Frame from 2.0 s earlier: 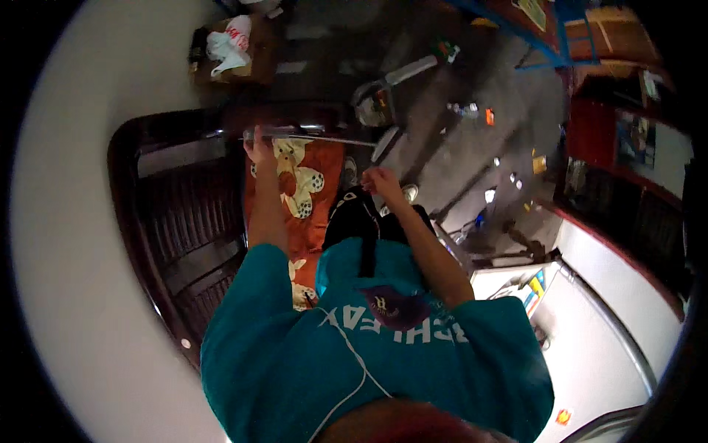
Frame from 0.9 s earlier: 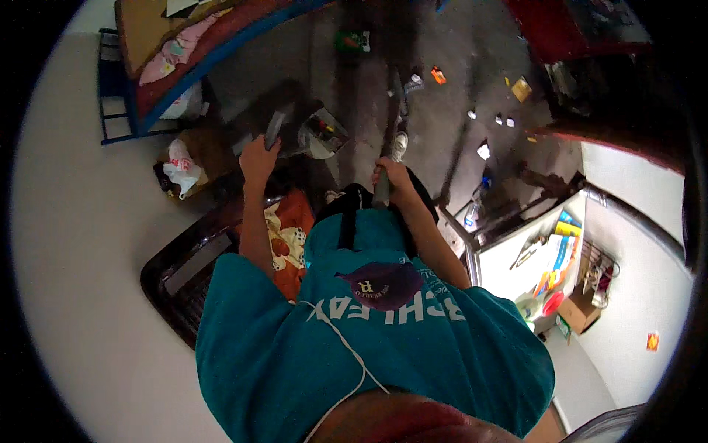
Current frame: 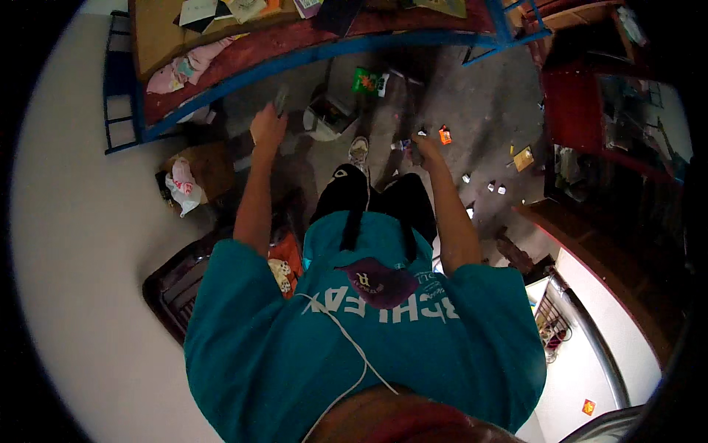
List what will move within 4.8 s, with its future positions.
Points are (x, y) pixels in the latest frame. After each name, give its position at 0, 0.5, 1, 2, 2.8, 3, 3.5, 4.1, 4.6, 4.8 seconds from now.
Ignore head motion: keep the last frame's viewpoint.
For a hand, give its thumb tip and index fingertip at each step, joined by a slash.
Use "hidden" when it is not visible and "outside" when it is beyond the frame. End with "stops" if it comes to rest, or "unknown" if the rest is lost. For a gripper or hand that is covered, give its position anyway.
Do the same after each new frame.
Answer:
gray long-handled broom: (409, 113) (380, 132) (378, 143) (461, 179) (461, 187) (462, 209) (485, 256) (490, 259) (489, 241) (491, 238)
gray long-handled dustpan: (325, 117) (315, 117) (317, 120) (418, 126) (412, 130) (429, 141) (464, 180) (482, 195) stops
green snack bag: (368, 81) (327, 111) (322, 114) (390, 116) (391, 119) (404, 125) (434, 159) (449, 172) (450, 169) (452, 164)
small orange wrapper: (445, 135) (445, 135) (445, 135) (421, 127) hidden hidden hidden hidden hidden hidden
clear plastic bottle with blue label: (403, 145) (403, 145) (403, 145) (406, 146) (416, 160) stops
crumpled white paper: (470, 212) (470, 212) (470, 212) (470, 212) (470, 212) (470, 212) (470, 212) (470, 212) (476, 202) (483, 201)
left hand: (287, 113)/(274, 112) (278, 117)/(265, 116) (284, 123)/(270, 121) (432, 122)/(431, 106) (395, 137)/(389, 121) (402, 149)/(387, 134) (473, 174)/(465, 160) (508, 195)/(511, 182) stops
right hand: (410, 134)/(409, 140) (419, 161)/(418, 166) (402, 173)/(401, 178) (461, 207)/(456, 211) (457, 228)/(450, 230) (447, 241)/(443, 243) (467, 268)/(464, 269) (478, 269)/(474, 272) (477, 260)/(474, 266) (480, 268)/(476, 275)

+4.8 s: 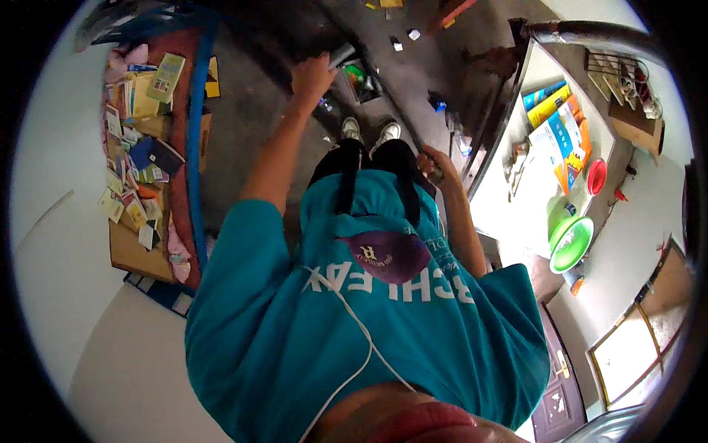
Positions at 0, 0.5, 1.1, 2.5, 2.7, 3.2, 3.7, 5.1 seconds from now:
gray long-handled broom: (396, 109) (416, 111) (401, 128) (424, 209) (422, 224) (428, 275) (462, 304) (550, 311)
gray long-handled dustpan: (356, 84) (346, 91) (343, 96) (381, 192) (377, 224) (392, 263) (454, 289) (574, 303)
green snack bag: (355, 75) (347, 88) (348, 91) (386, 190) (384, 220) (398, 262) (457, 288) (575, 303)
crumpled white paper: (371, 83) (373, 83) (365, 100) (376, 186) (376, 219) (390, 259) (449, 281) (572, 302)
left hand: (335, 70)/(326, 62) (316, 90)/(307, 83) (314, 91)/(305, 85) (339, 224)/(325, 217) (338, 251)/(326, 242) (354, 293)/(344, 282) (422, 302)/(415, 293) (567, 303)/(566, 299)
right hand: (426, 144)/(427, 156) (427, 139)/(426, 148) (427, 157)/(429, 165) (432, 241)/(431, 247) (431, 254)/(430, 259) (432, 302)/(427, 304) (451, 322)/(446, 323) (533, 328)/(531, 324)

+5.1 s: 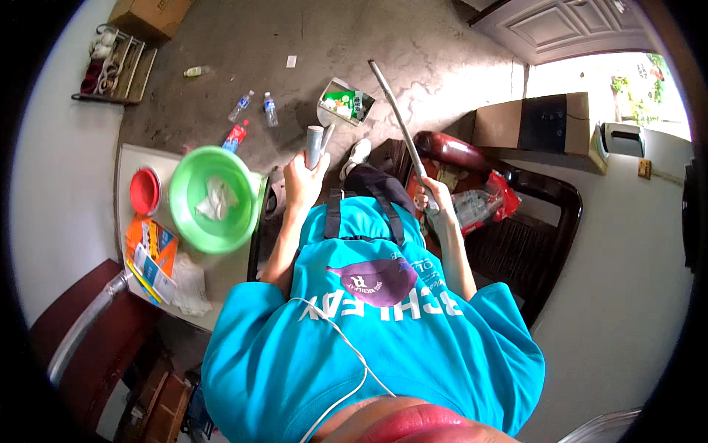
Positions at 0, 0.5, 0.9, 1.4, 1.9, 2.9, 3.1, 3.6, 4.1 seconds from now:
gray long-handled broom: (402, 124) (439, 44) outside outside outside outside outside outside outside
gray long-handled dustpan: (342, 106) outside outside outside (316, 3) outside (294, 2) (271, 12) (223, 23)
green snack bag: (344, 103) outside outside outside (314, 0) outside (293, 1) (272, 11) (220, 22)
crumpled white paper: (343, 111) outside outside hidden hidden hidden hidden hidden hidden
left hand: (327, 154)/(316, 162) (363, 36)/(357, 46) outside outside (308, 5)/(310, 18) (272, 2)/(273, 16) (280, 7)/(279, 22) (269, 19)/(272, 33) (214, 36)/(223, 46)
right hand: (425, 177)/(417, 180) (460, 70)/(459, 76) (456, 4)/(454, 10) outside outside outside outside outside outside

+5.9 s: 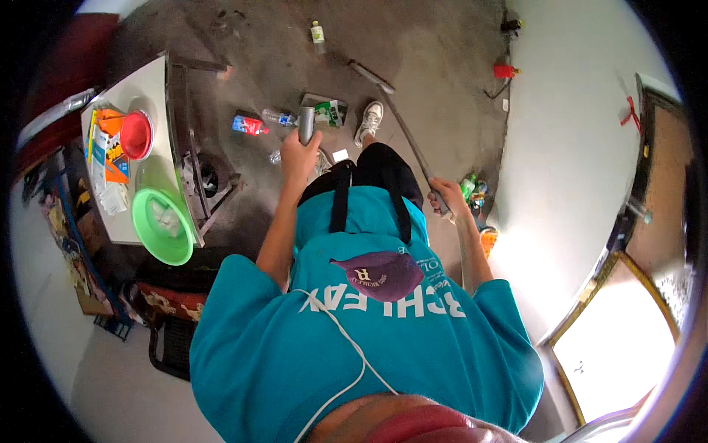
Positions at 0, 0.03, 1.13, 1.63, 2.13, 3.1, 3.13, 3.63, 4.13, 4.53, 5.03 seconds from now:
gray long-handled broom: (405, 131) (408, 127) outside (272, 17) outside (457, 103) (457, 105) (467, 108) (460, 125) (450, 163) (444, 182)
gray long-handled dustpan: (323, 113) (324, 112) (248, 29) (239, 33) (242, 17) (442, 38) (446, 41) (477, 55) (496, 72) (501, 125) (513, 180)
green snack bag: (326, 111) (327, 110) (243, 16) (229, 18) (239, 4) (464, 31) (467, 34) (491, 51) (513, 73) (521, 128) (533, 184)
crumpled white paper: hidden hidden hidden hidden hidden (450, 33) (453, 36) (476, 54) (498, 70) (507, 123) (519, 178)
left hand: (317, 132)/(307, 139) (316, 130)/(305, 137) (215, 28)/(207, 33) (207, 17)/(201, 19) (201, 17)/(194, 25) outside (422, 0)/outside (475, 31)/(463, 22) (497, 54)/(490, 44) (509, 85)/(506, 75) (534, 114)/(530, 105)
right hand: (436, 177)/(433, 183) (438, 172)/(435, 178) (331, 7)/(332, 13) (309, 20)/(304, 26) (363, 24)/(363, 32) (454, 136)/(447, 137) (454, 137)/(447, 137) (462, 132)/(457, 134) (443, 149)/(441, 152) (427, 171)/(422, 168) (418, 179)/(413, 175)

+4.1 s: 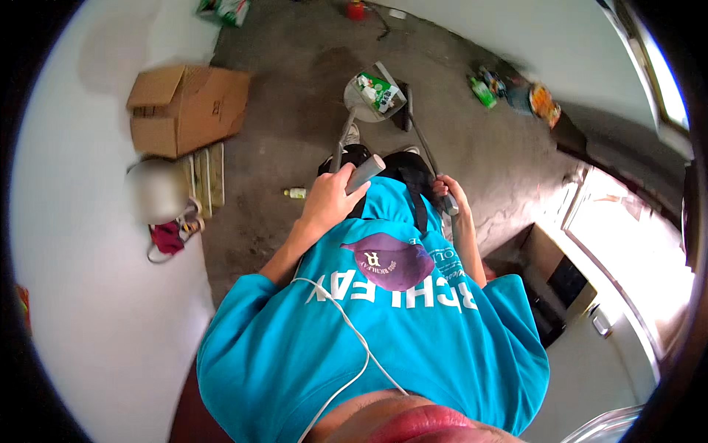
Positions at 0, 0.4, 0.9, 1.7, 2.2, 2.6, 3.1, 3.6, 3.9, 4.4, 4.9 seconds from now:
gray long-handled broom: (421, 142) (453, 163) (466, 178) (488, 152) (495, 150) (502, 161) (510, 166) (542, 145) (541, 132) (569, 115) (581, 95)
gray long-handled dustpan: (372, 96) (414, 104) (469, 110) (525, 88) (535, 99) (538, 112) (436, 81) (366, 47) (361, 45) stops
green snack bag: (377, 91) (426, 104) (483, 113) (519, 86) (535, 74) (504, 83) stops
crumpled white paper: (370, 95) (435, 110) (497, 125) (531, 91) (546, 75) hidden hidden hidden hidden hidden hidden
orange snack bag: (544, 105) (544, 105) (544, 105) (544, 105) (544, 105) (544, 105) (544, 105) (544, 105) (567, 77) (570, 78) (565, 70)
left hand: (368, 184)/(353, 177) (402, 163)/(389, 157) (441, 148)/(430, 150) (438, 69)/(445, 81) (441, 75)/(432, 82) (511, 57)/(505, 59) (481, 62)/(468, 58) (400, 31)/(389, 33) (422, 12)/outside (556, 136)/(559, 130) (565, 106)/(567, 105)
right hand: (438, 176)/(440, 180) (451, 194)/(447, 198) (454, 207)/(449, 209) (478, 184)/(471, 185) (490, 183)/(483, 183) (495, 191)/(488, 191) (499, 194)/(492, 194) (519, 196)/(512, 193) (528, 164)/(523, 166) (570, 134)/(563, 136) (588, 102)/(593, 99)

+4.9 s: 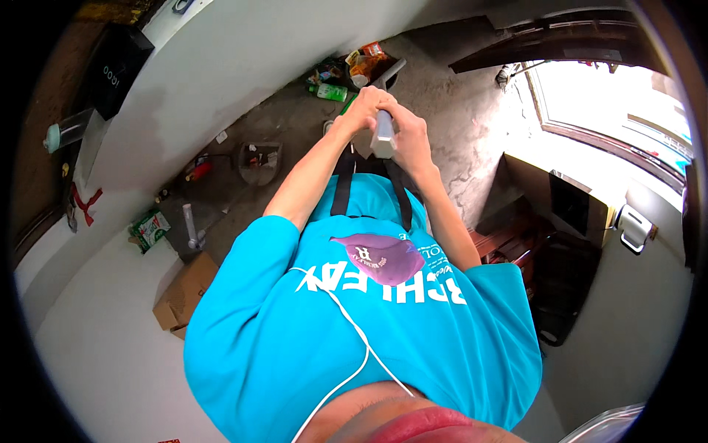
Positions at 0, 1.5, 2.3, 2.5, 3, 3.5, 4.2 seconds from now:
gray long-handled broom: (384, 97) (407, 84) (447, 99) (439, 113) (473, 135) (459, 73) (452, 62)
left hand: (388, 117)/(393, 110) (425, 107)/(410, 106) (355, 99)/(351, 100) (344, 84)/(341, 85) (320, 85)/(317, 86) (362, 60)/(361, 58) (359, 60)/(358, 59)
right hand: (377, 125)/(383, 108) (394, 128)/(405, 127) (458, 89)/(456, 95) (451, 105)/(449, 111) (458, 125)/(455, 123) (471, 68)/(468, 76) (439, 50)/(438, 56)

